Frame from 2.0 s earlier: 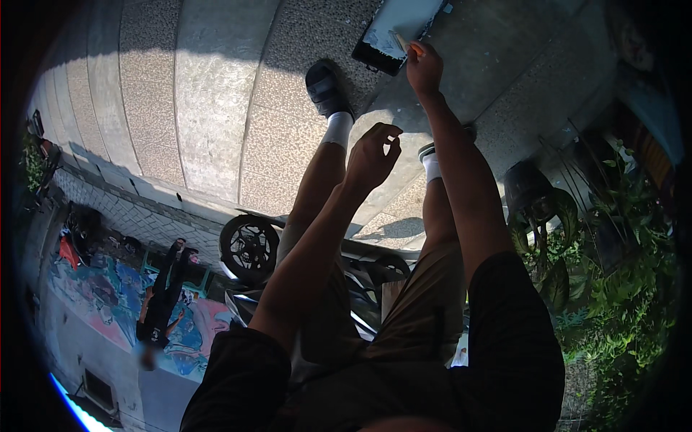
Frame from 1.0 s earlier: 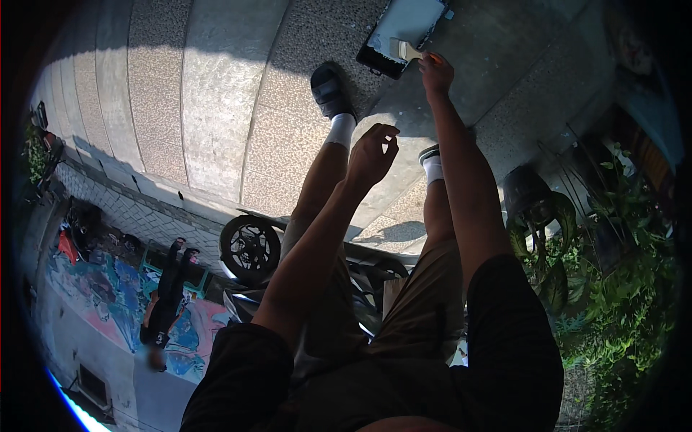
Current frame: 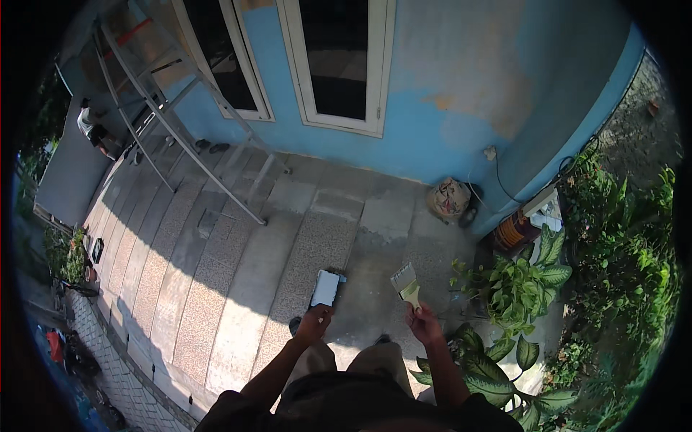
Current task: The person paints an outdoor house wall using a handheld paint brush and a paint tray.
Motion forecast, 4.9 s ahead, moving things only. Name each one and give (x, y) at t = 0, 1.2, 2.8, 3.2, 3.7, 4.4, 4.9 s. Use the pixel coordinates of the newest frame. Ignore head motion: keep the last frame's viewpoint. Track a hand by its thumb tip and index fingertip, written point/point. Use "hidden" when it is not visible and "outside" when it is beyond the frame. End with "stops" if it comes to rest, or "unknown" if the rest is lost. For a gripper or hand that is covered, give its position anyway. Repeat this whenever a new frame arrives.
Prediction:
paint brush with cream handle: (409, 291) (501, 201) (511, 136) (524, 125) (513, 150) (532, 120) (506, 143)
left hand: (331, 315)/(333, 311) (419, 184)/(423, 183) (475, 102)/(477, 105) (474, 99)/(477, 102) (462, 105)/(465, 108) stops
right hand: (420, 312)/(416, 302) (497, 225)/(499, 216) (501, 137)/(502, 140) (516, 123)/(515, 125) (506, 149)/(505, 150) (520, 119)/(523, 121) (503, 143)/(500, 143)

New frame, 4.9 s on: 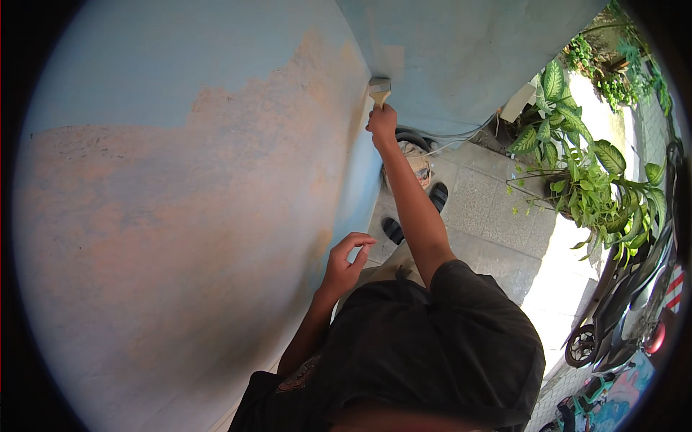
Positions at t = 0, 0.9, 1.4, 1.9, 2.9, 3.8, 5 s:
paint brush with cream handle: (379, 94) (402, 96) (412, 75) (414, 90) (380, 70) (403, 114) (412, 72)
right hand: (381, 103)/(376, 105) (399, 104)/(392, 104) (408, 94)/(409, 86) (409, 99)/(403, 98) (384, 85)/(377, 86) (401, 120)/(399, 120) (409, 90)/(402, 88)

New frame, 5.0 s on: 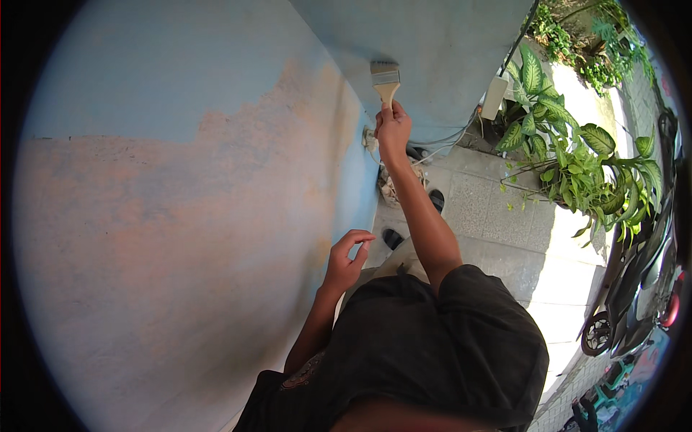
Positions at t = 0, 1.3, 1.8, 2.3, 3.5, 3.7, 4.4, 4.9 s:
paint brush with cream handle: (386, 86) (413, 61) (403, 105) (426, 33) (417, 28) (406, 90) outside (409, 83)
left hand: (366, 244)/(373, 239) (379, 241)/(385, 236) (392, 225)/(398, 219) (402, 208)/(409, 203) (397, 204)/(402, 199) (395, 206)/(401, 202) (394, 212)/(400, 205) (387, 219)/(393, 214)
right hand: (385, 103)/(379, 102) (411, 86)/(410, 78) (406, 113)/(400, 114) (424, 60)/(420, 52) (417, 53)/(413, 46) (413, 106)/(412, 104) outside (407, 103)/(408, 96)

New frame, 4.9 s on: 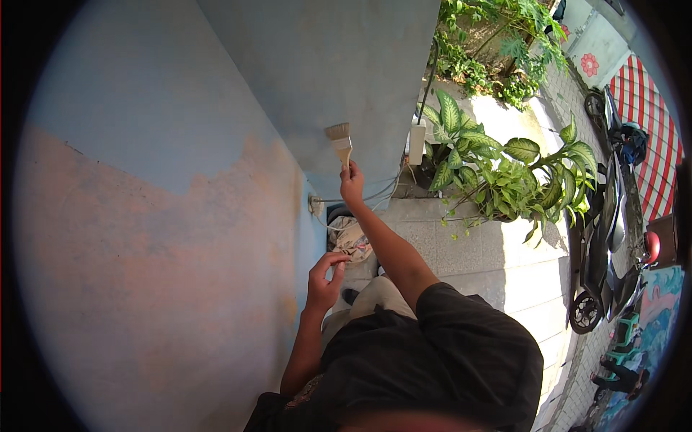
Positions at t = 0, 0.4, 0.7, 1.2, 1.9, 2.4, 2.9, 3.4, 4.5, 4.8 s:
paint brush with cream handle: (343, 148) (335, 162) (281, 88) (308, 172) (291, 152) (325, 192) (316, 146) (347, 191) (360, 195) (341, 168)
left hand: (342, 263)/(347, 259) (334, 267)/(339, 262) (334, 266)/(338, 260) (339, 277)/(343, 271) (341, 281)/(345, 276) (340, 280)/(344, 275) (343, 276)/(348, 271) (340, 282)/(345, 277) (338, 282)/(342, 277) (344, 276)/(348, 270)
right hand: (343, 166)/(343, 159) (328, 170)/(325, 172) (284, 116)/(279, 110) (310, 185)/(313, 180) (300, 171)/(299, 165) (325, 202)/(326, 200) (319, 169)/(318, 162) (341, 199)/(339, 198) (356, 200)/(354, 200) (343, 180)/(338, 180)

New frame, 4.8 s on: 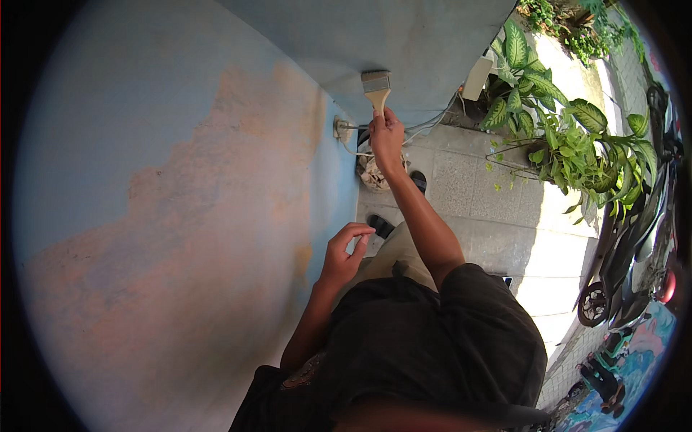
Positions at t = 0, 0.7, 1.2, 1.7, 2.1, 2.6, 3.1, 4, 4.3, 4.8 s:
paint brush with cream handle: (377, 94) (402, 115) (375, 97) (436, 118) (433, 110) (439, 127) (453, 100) (451, 73) hidden outside
left hand: (367, 237)/(372, 231) (377, 210)/(385, 204) (377, 216)/(383, 211) (379, 224)/(386, 219) (384, 231)/(392, 226) (381, 236)/(388, 230) (395, 234)/(403, 229) (381, 231)/(390, 224) (380, 233)/(387, 224) (364, 243)/(372, 233)
right hand: (379, 110)/(374, 108) (398, 122)/(393, 123) (387, 117)/(387, 108) (430, 120)/(427, 122) (436, 128)/(434, 122) (439, 133)/(435, 132) (454, 124)/(450, 111) (446, 83)/(443, 82) unknown

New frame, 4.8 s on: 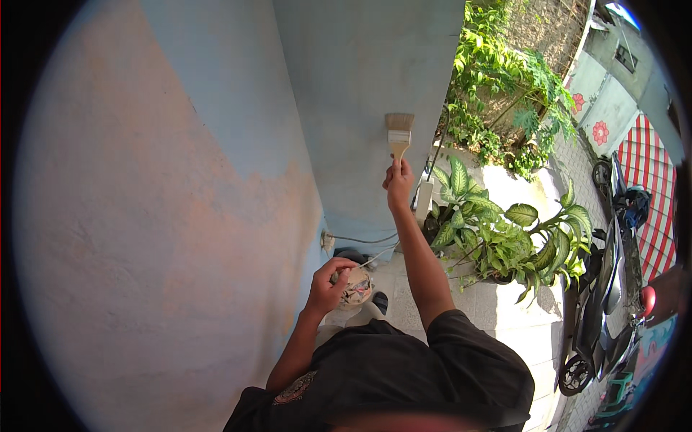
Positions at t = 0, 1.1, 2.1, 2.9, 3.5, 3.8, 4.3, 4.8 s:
paint brush with cream handle: (399, 141) hidden hidden (403, 50) outside (359, 142) outside (360, 68)
left hand: (348, 270)/(354, 264) (363, 267)/(369, 263) (396, 239)/(401, 235) (399, 237)/(403, 231) (397, 245)/(401, 239) (386, 251)/(391, 245) (366, 248)/(371, 243) (367, 249)/(373, 244)

